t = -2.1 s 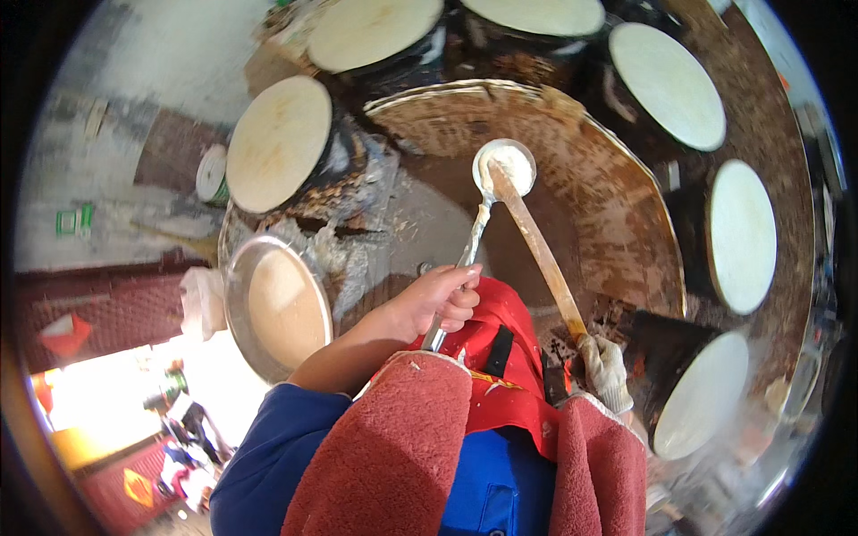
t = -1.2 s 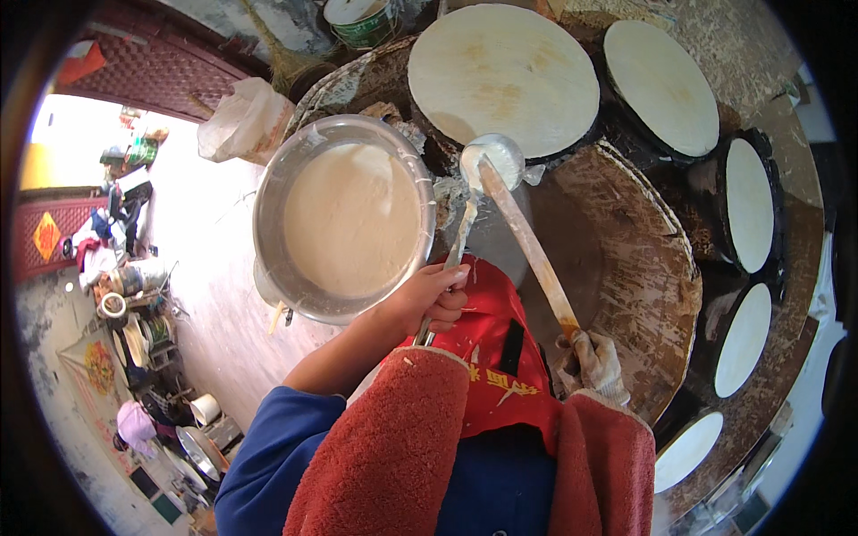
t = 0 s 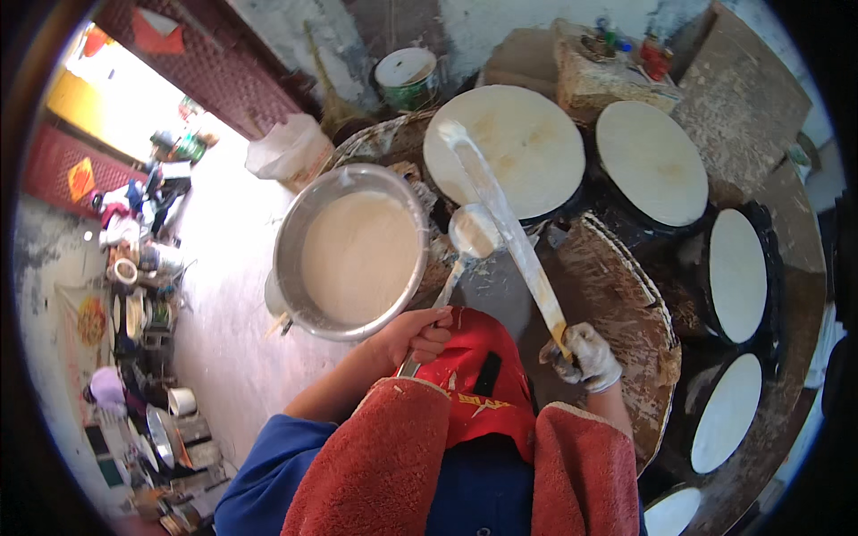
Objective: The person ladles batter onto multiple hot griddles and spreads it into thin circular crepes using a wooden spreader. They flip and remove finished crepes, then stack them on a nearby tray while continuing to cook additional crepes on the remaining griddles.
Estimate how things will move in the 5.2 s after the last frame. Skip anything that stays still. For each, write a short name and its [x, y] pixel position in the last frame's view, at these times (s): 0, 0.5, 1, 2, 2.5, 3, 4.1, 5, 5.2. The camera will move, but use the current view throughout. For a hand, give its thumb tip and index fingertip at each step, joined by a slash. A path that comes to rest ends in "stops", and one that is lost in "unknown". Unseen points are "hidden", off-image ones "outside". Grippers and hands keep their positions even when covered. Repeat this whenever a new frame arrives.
metal ladle: [460, 265] [448, 252] [298, 229] [400, 205] [543, 386] [536, 526] [425, 292] [368, 266] [357, 268]
long wooden spreader: [512, 239] [754, 262] [520, 220] [777, 264] outside outside [515, 340] [407, 290] [406, 264]
thin round crepe: [507, 151] [507, 151] [507, 151] [690, 183] outside outside hidden hidden hidden
left hand: [445, 309]/[433, 323] [422, 293]/[413, 309] [304, 287]/[302, 310] [374, 256]/[359, 266] [502, 375]/[486, 380] [523, 511]/[513, 514] [414, 320]/[399, 335] [372, 280]/[361, 292] [363, 285]/[358, 293]
right hand: [573, 330]/[556, 353] [733, 314]/[726, 322] [506, 252]/[525, 246] [726, 259]/[721, 264] outside outside [484, 436]/[496, 432] [427, 330]/[440, 330] [434, 294]/[440, 289]

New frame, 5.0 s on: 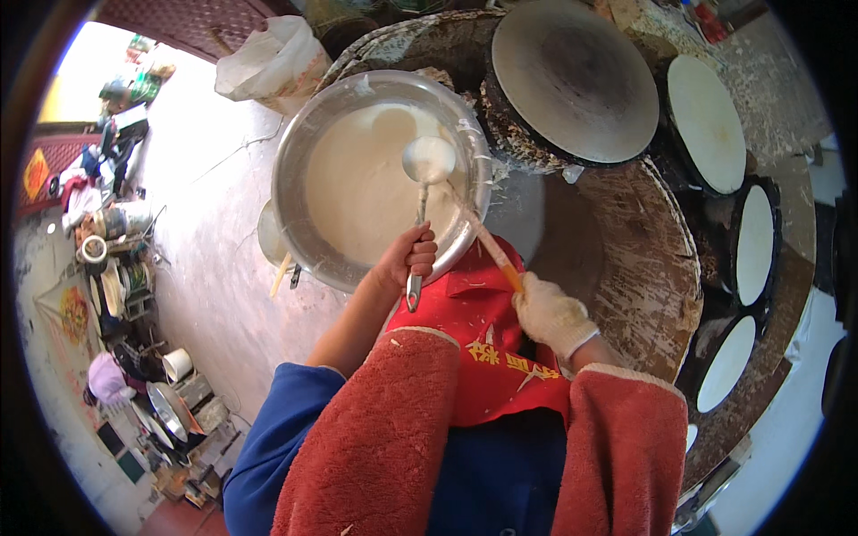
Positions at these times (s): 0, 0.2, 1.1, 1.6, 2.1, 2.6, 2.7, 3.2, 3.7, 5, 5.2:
metal ladle: [422, 204] [392, 201] [310, 145] [316, 228] [416, 223] [650, 83] [648, 92] outside outside [428, 91] [429, 100]
long wooden spreader: [488, 241] [486, 208] [440, 162] [460, 214] [617, 159] [676, 127] [665, 114] [644, 107] [643, 102] [619, 46] [585, 51]
left hand: [427, 222]/[416, 239] [400, 222]/[397, 233] [330, 175]/[329, 235] [324, 253]/[320, 286] [417, 252]/[407, 274] [651, 114]/[644, 125] [653, 118]/[646, 125] [539, 28]/[523, 39] [538, 12]/[533, 31] [463, 138]/[481, 169] [465, 151]/[485, 180]
right hand: [521, 293]/[529, 290] [527, 250]/[528, 241] [532, 280]/[521, 267] [566, 274]/[565, 248] [623, 271]/[623, 250] [654, 206]/[654, 192] [644, 196]/[641, 183] [628, 165]/[620, 160] [621, 152]/[618, 148] [641, 98]/[634, 99] [630, 103]/[622, 103]

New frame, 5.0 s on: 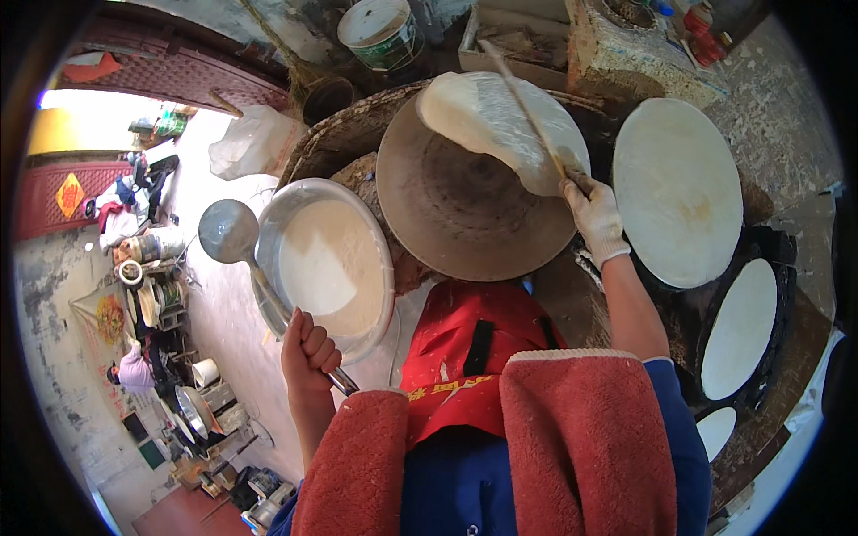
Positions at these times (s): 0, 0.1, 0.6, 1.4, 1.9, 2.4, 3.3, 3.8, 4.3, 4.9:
metal ladle: [263, 281] [269, 284] [283, 332] [290, 341] [252, 362] [246, 363] [268, 345] [299, 350] [343, 361] [426, 286]
long wooden spreader: [531, 121] [483, 140] [461, 162] [476, 270] [414, 211] [400, 207] [506, 248] [534, 255] [564, 224] [543, 238]
left hand: [295, 309]/[301, 337] [301, 315]/[307, 342] [318, 356]/[328, 382] [319, 364]/[324, 388] [275, 378]/[277, 399] [267, 378]/[267, 396] [291, 369]/[289, 391] [324, 377]/[322, 399] [367, 388]/[367, 413] [429, 326]/[416, 351]
right hand: [553, 192]/[554, 187] [536, 201]/[537, 195] [545, 197]/[542, 193] [554, 329]/[548, 321] [408, 284]/[406, 285] [408, 278]/[406, 284] [499, 316]/[487, 320] [537, 338]/[530, 338] [583, 302]/[578, 301] [553, 306]/[547, 311]

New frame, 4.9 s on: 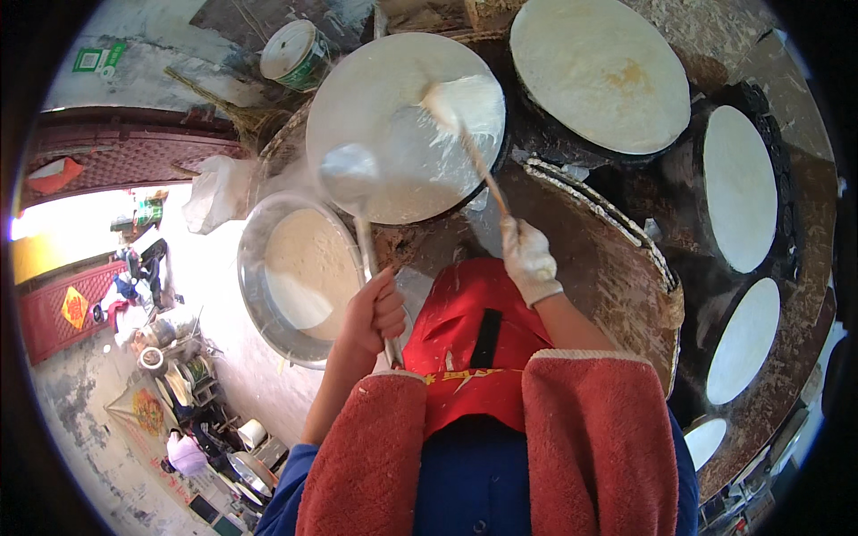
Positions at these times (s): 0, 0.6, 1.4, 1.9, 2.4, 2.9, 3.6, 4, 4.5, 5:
metal ladle: [363, 230] [347, 186] [354, 217] [354, 184] [430, 118] [344, 89] [416, 84] [608, 175] [619, 439] [585, 506]
long wooden spreader: [476, 158] [469, 160] [433, 222] [697, 111] [529, 91] [560, 80] [775, 78] [793, 382] outside outside
thin round crepe: [599, 72] [599, 72] [599, 72] [599, 72] [599, 72] [599, 72] [690, 40] [782, 284] outside [448, 532]
left hand: [381, 270]/[374, 298] [366, 213]/[364, 227] [342, 260]/[339, 286] [344, 275]/[344, 307] [399, 169]/[390, 191] [319, 172]/[321, 215] [367, 136]/[354, 160] [536, 205]/[517, 231] [606, 431]/[595, 442] [581, 503]/[571, 512]
right hand: [513, 219]/[513, 230] [498, 216]/[500, 225] [483, 260]/[494, 264] [658, 174]/[654, 178] [529, 125]/[528, 124] [610, 167]/[628, 144] [754, 91]/[752, 95] [773, 353]/[765, 356] outside [403, 520]/[402, 519]

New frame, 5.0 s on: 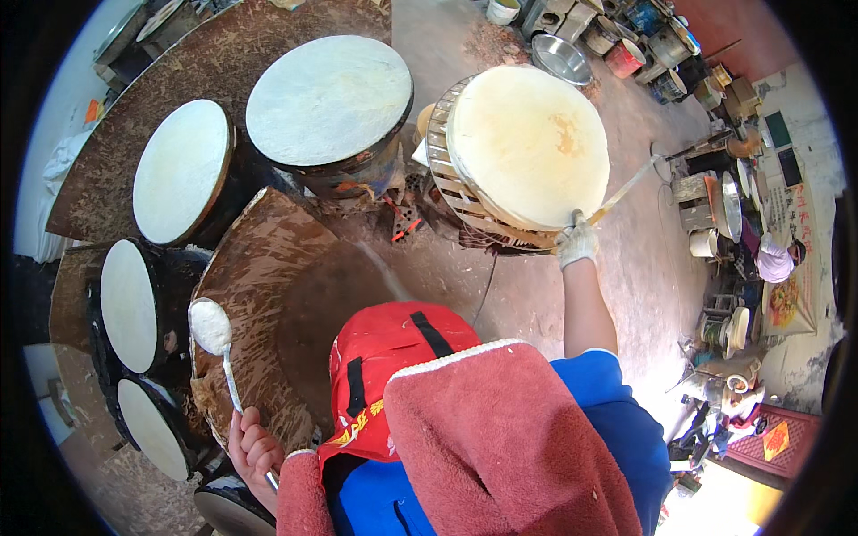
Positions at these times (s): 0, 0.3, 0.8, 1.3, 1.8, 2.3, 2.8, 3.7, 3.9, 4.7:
metal ladle: [229, 373] [232, 380] [307, 524] [477, 492] outside outside outside [217, 527] [231, 522] outside
long wooden spreader: [623, 190] [602, 195] [211, 413] [433, 523] [438, 529] outside outside [196, 493] [209, 490] [221, 513]
left hand: [233, 413]/[240, 431] [240, 419]/[247, 435] [326, 521]/[341, 520] [475, 478]/[482, 477] [464, 532]/[473, 529] outside outside/[487, 535] [218, 517]/[226, 521] [236, 516]/[243, 518] outside
right hand: [579, 210]/[577, 216] [574, 210]/[572, 211] [280, 391]/[275, 384] [411, 512]/[409, 507] [416, 522]/[415, 514] outside [327, 515]/[325, 517] [222, 484]/[220, 479] [231, 484]/[231, 478] [240, 508]/[238, 501]

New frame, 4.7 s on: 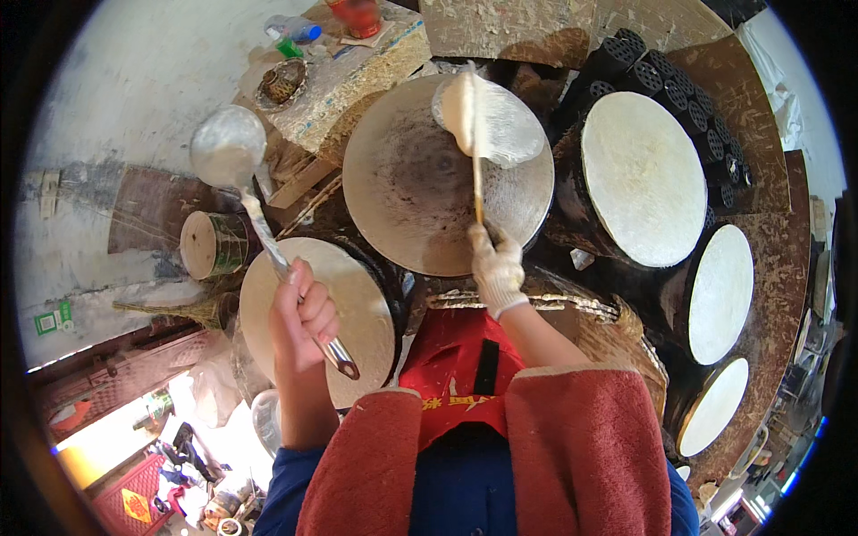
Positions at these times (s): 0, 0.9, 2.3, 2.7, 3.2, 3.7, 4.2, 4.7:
metal ladle: [260, 225] [239, 319] [300, 395] [279, 435] [271, 440] [263, 444] [286, 423] [321, 415]
long wooden spreader: [476, 150] [457, 128] [451, 248] [410, 232] [469, 247] [454, 233] [481, 236] [515, 242]
left hand: [290, 263]/[296, 292] [276, 341]/[294, 364] [343, 415]/[362, 433] [313, 449]/[327, 467] unknown
right hand: [478, 229]/[484, 221] [515, 171]/[513, 161] [550, 273]/[546, 263] [454, 326]/[458, 331] [460, 314]/[449, 320] [472, 293]/[460, 310] [507, 314]/[507, 316] [557, 326]/[555, 317]

